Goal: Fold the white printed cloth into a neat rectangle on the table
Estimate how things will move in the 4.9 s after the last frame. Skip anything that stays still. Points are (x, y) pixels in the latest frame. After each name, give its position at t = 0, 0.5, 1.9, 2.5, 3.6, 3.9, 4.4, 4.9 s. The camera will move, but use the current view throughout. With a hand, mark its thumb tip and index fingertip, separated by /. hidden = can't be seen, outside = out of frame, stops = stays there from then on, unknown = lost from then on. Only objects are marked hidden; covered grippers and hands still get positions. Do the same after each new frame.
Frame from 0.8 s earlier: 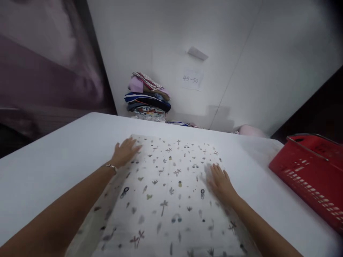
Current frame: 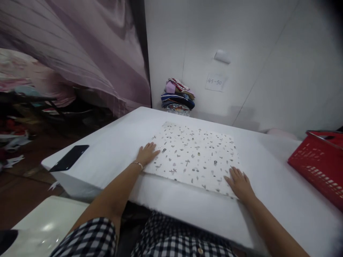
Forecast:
left hand: (158, 151)/(156, 146) (145, 155)/(143, 153) (132, 170)/(139, 163) (196, 193)/(203, 189) (201, 194)/(207, 188) (203, 192)/(209, 188) (227, 201)/(232, 196) (245, 197)/(245, 196)
right hand: (227, 178)/(230, 170) (242, 188)/(242, 180) (253, 206)/(242, 194) (256, 191)/(252, 188) (248, 190)/(255, 198) (252, 193)/(253, 191) (253, 196)/(255, 190) (253, 193)/(253, 187)

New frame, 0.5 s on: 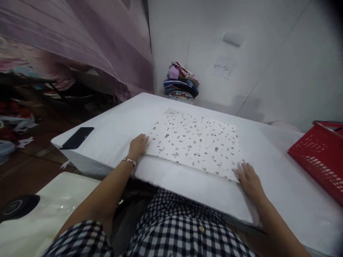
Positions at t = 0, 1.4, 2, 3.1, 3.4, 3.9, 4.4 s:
left hand: (147, 138)/(145, 136) (135, 151)/(142, 146) (195, 174)/(202, 170) (200, 175)/(206, 170) (202, 173)/(208, 170) (224, 181)/(229, 178) (241, 179)/(241, 178)
right hand: (239, 172)/(239, 165) (247, 187)/(238, 177) (252, 174)/(249, 172) (244, 174)/(250, 180) (248, 176)/(249, 175) (249, 178)/(251, 174) (249, 176)/(250, 171)

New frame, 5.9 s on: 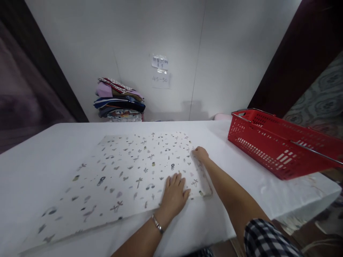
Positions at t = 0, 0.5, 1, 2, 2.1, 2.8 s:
right hand: (194, 152)/(195, 153) (195, 149)/(194, 148) (194, 147)/(194, 148) (192, 146)/(192, 146) (193, 145)/(193, 146) (193, 145)/(192, 142)

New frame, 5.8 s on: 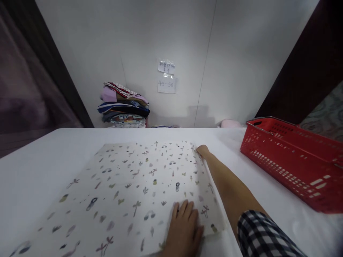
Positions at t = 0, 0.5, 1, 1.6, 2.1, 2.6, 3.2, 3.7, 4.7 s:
left hand: (201, 226)/(199, 214) (199, 232)/(197, 214) (198, 226)/(195, 213) (202, 231)/(197, 213) (199, 226)/(199, 215) (199, 226)/(200, 214) (200, 226)/(200, 215) (201, 226)/(202, 212) (222, 225)/(218, 224)

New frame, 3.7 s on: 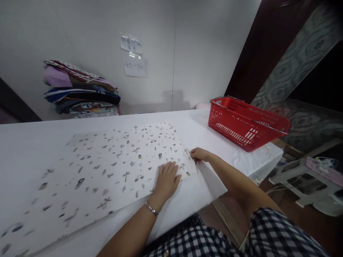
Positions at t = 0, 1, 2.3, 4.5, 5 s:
white printed cloth: (124, 158) (125, 160) (126, 161) (136, 160) (135, 160)
left hand: (179, 175)/(179, 168) (192, 171)/(190, 172) (184, 164)/(180, 172) (63, 153)/(62, 158) (62, 152)/(62, 156)
right hand: (190, 159)/(191, 157) (195, 168)/(194, 165) (196, 163)/(194, 164) (173, 131)/(171, 130) (175, 126)/(174, 125)

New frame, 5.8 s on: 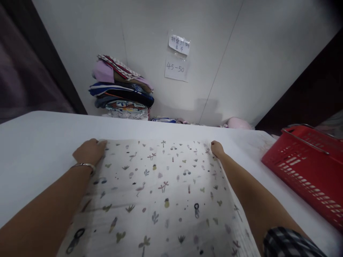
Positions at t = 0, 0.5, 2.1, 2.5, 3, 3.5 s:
white printed cloth: (158, 191) (158, 191) (149, 194) (150, 209) (155, 216) (156, 219)

